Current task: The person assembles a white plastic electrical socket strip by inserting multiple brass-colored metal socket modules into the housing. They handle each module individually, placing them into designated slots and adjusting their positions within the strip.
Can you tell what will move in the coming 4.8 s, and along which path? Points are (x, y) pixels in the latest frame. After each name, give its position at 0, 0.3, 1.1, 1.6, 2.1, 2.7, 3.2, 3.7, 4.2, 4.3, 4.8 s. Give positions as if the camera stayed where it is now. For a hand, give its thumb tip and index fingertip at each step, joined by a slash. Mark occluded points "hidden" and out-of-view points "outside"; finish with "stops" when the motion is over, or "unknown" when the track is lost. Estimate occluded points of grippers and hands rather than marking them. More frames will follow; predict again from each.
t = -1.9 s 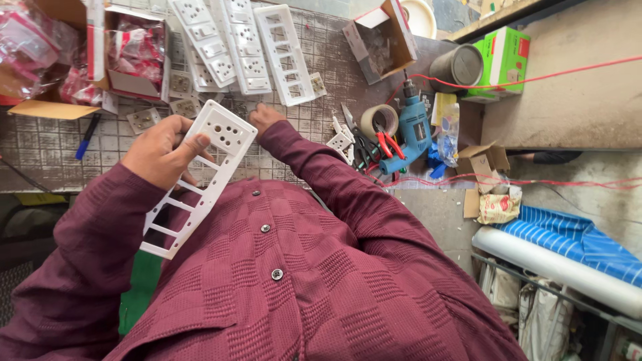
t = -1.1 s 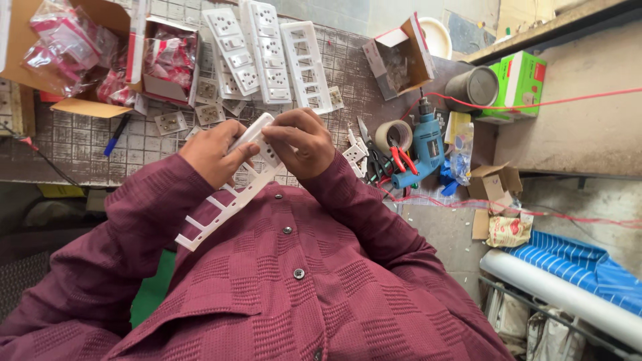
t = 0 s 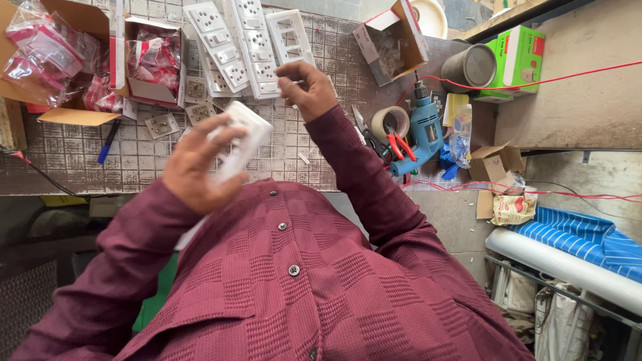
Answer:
white plastic switchboard plate with socket: (225, 165) (175, 170) (198, 167) (214, 169) (218, 167) (219, 169) (224, 172) (217, 170) (209, 183) (214, 185) (233, 186)
left hand: (239, 178)/(239, 136) (172, 148)/(177, 108) (179, 138)/(216, 102) (195, 141)/(235, 108) (208, 136)/(237, 104) (210, 136)/(246, 109) (212, 138)/(258, 115) (193, 139)/(238, 113) (196, 146)/(236, 124) (205, 148)/(242, 128) (241, 149)/(258, 131)
right hand: (281, 80)/(277, 74) (256, 121)/(250, 117) (269, 129)/(269, 125) (283, 112)/(281, 112) (267, 125)/(269, 119) (270, 129)/(273, 124) (278, 144)/(279, 138) (284, 129)/(291, 115) (270, 129)/(271, 123) (262, 135)/(269, 125) (282, 129)/(288, 116)

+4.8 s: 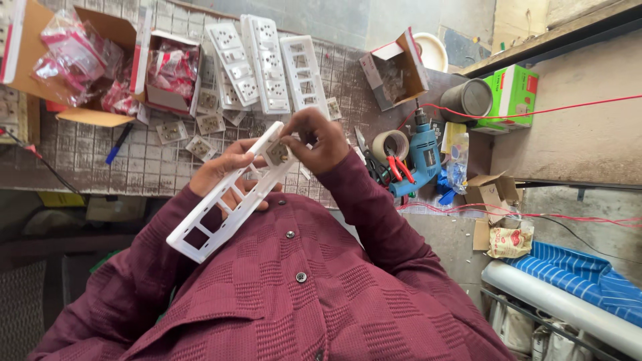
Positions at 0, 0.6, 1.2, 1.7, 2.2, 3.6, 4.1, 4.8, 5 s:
white plastic switchboard plate with socket: (235, 193) (234, 193) (235, 193) (235, 193) (234, 193) (156, 192) (154, 178) (181, 173) (194, 174)
small white switch module: hidden hidden hidden hidden hidden hidden hidden (313, 153) (326, 157)
bunch of small white socket and switch modules: (358, 155) (358, 155) (358, 155) (358, 155) (358, 155) (358, 155) (352, 159) (307, 136) (312, 136)
black-handled scissors: (368, 157) (368, 157) (368, 157) (368, 157) (368, 157) (368, 157) (367, 151) (358, 140) (358, 140)
left hand: (247, 157)/(264, 142) (250, 157)/(266, 143) (250, 156)/(267, 144) (250, 155)/(266, 145) (248, 157)/(267, 146) (125, 172)/(136, 159) (137, 144)/(151, 147) (175, 137)/(188, 133) (194, 138)/(207, 131)
right hand: (287, 141)/(293, 129) (285, 140)/(285, 135) (302, 134)/(278, 142) (308, 133)/(282, 138) (307, 136)/(278, 141) (236, 156)/(233, 150) (342, 188)/(370, 144) (308, 157)/(318, 120) (320, 154)/(328, 141)

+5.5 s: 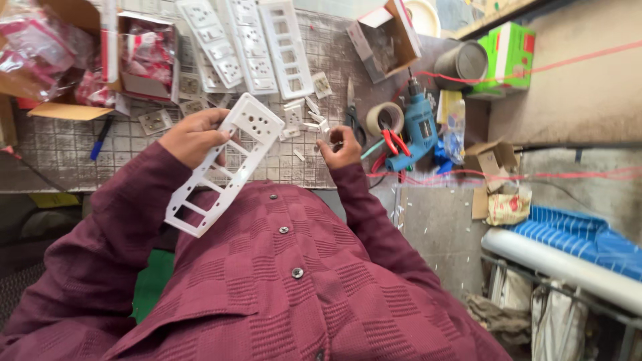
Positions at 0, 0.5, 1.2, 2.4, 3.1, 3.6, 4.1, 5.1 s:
white plastic switchboard plate with socket: (225, 165) (235, 152) (238, 162) (210, 161) (217, 154) (209, 158) (216, 159) (226, 160)
small white switch module: (329, 143) (259, 126) hidden (215, 131) (225, 127) (213, 127) (225, 128) hidden
left hand: (227, 135)/(240, 122) (230, 121)/(254, 102) (241, 98)/(259, 122) (206, 131)/(205, 122) (215, 121)/(215, 111) (199, 124)/(203, 116) (217, 134)/(215, 115) (234, 133)/(234, 112)
right hand: (316, 136)/(331, 126) (257, 139)/(260, 117) (267, 121)/(248, 131) (271, 108)/(269, 107) (247, 133)/(260, 118) (243, 125)/(235, 119) (273, 101)/(276, 94) (244, 131)/(243, 127)

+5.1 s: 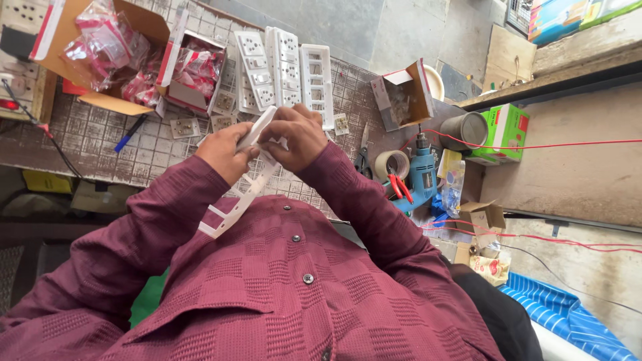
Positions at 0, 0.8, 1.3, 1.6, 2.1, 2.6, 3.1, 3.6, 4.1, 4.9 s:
white plastic switchboard plate with socket: (243, 172) (266, 162) (225, 152) (225, 158) (235, 153) (251, 150) (257, 151) stops
small white switch module: hidden (280, 145) (240, 129) (242, 133) (252, 125) (269, 124) (275, 126) stops
left hand: (256, 149)/(259, 130) (277, 194)/(278, 135) (227, 154)/(235, 114) (206, 155)/(232, 117) (210, 143)/(247, 111) (230, 147)/(261, 110) (238, 149)/(265, 111) (233, 148)/(275, 124) (234, 148)/(275, 119) (238, 147)/(267, 117)
right hand: (266, 149)/(266, 145) (317, 128)/(311, 124) (276, 136)/(278, 133) (270, 139)/(271, 139) (268, 139)/(272, 132) (295, 142)/(296, 138) (288, 138)/(291, 133) (294, 157)/(293, 145) (297, 155)/(296, 142) (290, 143)/(295, 133)

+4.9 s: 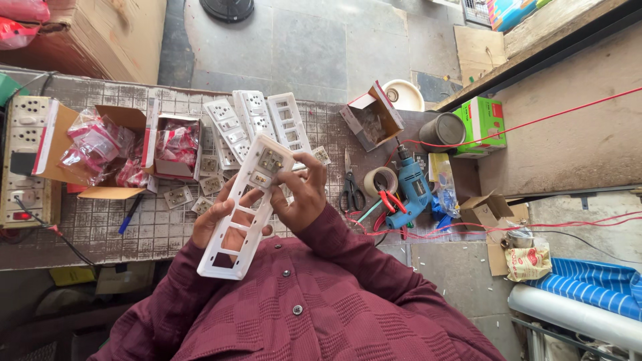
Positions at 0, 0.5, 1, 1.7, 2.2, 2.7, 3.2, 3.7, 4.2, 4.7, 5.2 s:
left hand: (226, 205)/(249, 171) (229, 204)/(252, 170) (235, 205)/(256, 171) (230, 206)/(261, 170) (233, 206)/(261, 171) (237, 207)/(258, 171) (239, 208)/(258, 171) (238, 209)/(260, 172) (243, 208)/(265, 165) (246, 210)/(263, 168) (248, 209)/(260, 169)
right hand: (276, 189)/(277, 179) (277, 188)/(279, 180) (283, 192)/(281, 184) (286, 204)/(287, 189) (284, 203)/(290, 187) (286, 194)/(287, 185) (284, 192)/(284, 186) (281, 190)/(285, 183) (287, 193)/(285, 185) (278, 191)/(286, 186) (281, 195)/(286, 189)

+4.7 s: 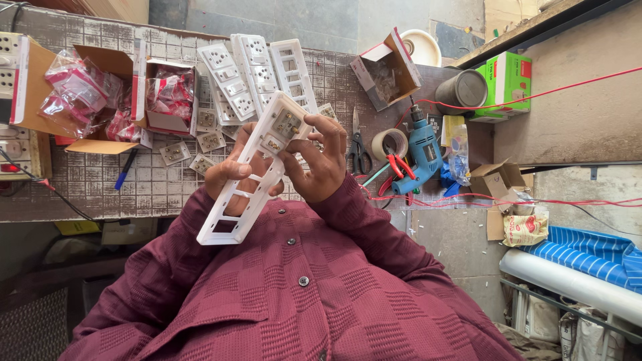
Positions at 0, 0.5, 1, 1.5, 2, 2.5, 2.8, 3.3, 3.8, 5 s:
white plastic switchboard plate with socket: (254, 168) (255, 170) (255, 170) (253, 168) (247, 168) (239, 163) (223, 164) (219, 172) (235, 172) (247, 175)
small white switch module: (271, 142) (272, 144) (272, 144) (269, 142) (264, 141) (254, 136) (238, 137) (234, 144) (250, 144) (264, 147)
left hand: (245, 171)/(263, 126) (247, 171)/(261, 127) (249, 171)/(262, 129) (245, 169)/(261, 129) (241, 164)/(254, 129) (230, 157)/(243, 120) (208, 154)/(242, 123) (202, 161)/(241, 136) (219, 166)/(260, 135) (226, 165)/(282, 148)
right hand: (280, 152)/(288, 147) (283, 156)/(289, 150) (285, 156)/(286, 147) (284, 157)/(283, 146) (278, 155)/(281, 149) (296, 147)/(295, 143) (278, 146)/(276, 146) (348, 83)/(347, 69) (329, 101)/(332, 102) (287, 166)/(286, 155)

